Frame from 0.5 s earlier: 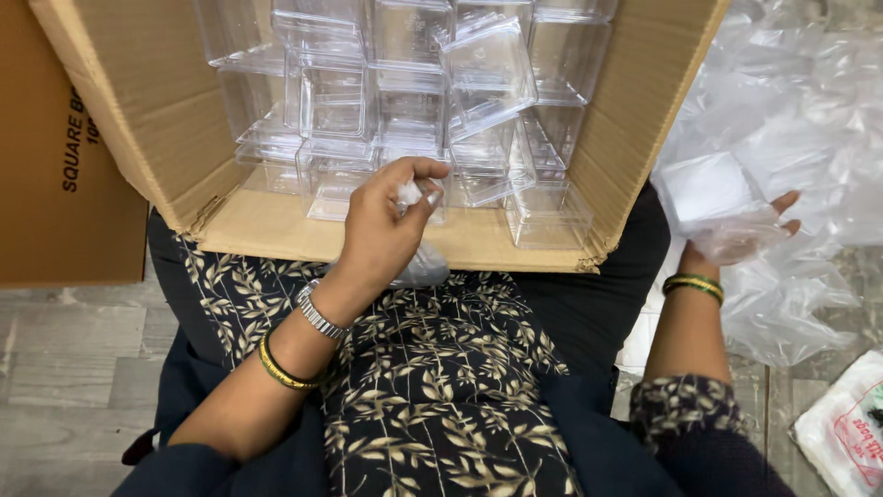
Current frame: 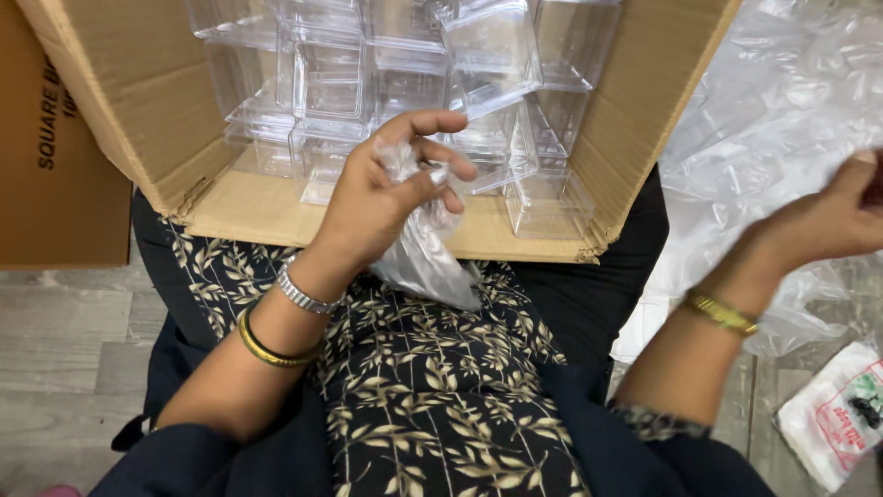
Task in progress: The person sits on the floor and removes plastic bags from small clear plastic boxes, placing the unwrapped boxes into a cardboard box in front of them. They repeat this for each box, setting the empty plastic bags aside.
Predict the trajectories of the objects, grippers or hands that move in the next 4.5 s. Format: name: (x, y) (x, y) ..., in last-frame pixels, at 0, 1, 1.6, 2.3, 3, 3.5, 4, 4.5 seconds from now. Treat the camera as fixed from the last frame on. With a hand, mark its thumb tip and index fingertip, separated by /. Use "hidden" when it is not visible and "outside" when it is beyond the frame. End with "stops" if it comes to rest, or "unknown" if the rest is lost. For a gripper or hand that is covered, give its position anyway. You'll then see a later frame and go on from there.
bunch of clear plastic bags: (421, 235) (409, 246) (406, 252) (409, 262) (418, 168) (430, 194) (409, 265) (430, 251)
small clear plastic box: (493, 58) (493, 58) (493, 58) (493, 58) outside (497, 139) (498, 253) (816, 196)
single clear plastic bag: hidden (423, 187) (425, 201) (438, 219) (463, 93) (492, 126) (508, 273) (805, 197)
left hand: (440, 180)/(457, 121) (319, 124)/(383, 77) (422, 180)/(397, 166) (402, 157)/(399, 151) (438, 41)/(422, 50) (453, 63)/(453, 44) (444, 182)/(452, 194) (425, 173)/(435, 148)
right hand: (816, 161)/(857, 155) (427, 199)/(431, 176) (448, 180)/(455, 152) (477, 162)/(468, 175) (538, 26)/outside (579, 69)/(578, 43) (499, 236)/(472, 211) (857, 215)/(869, 214)

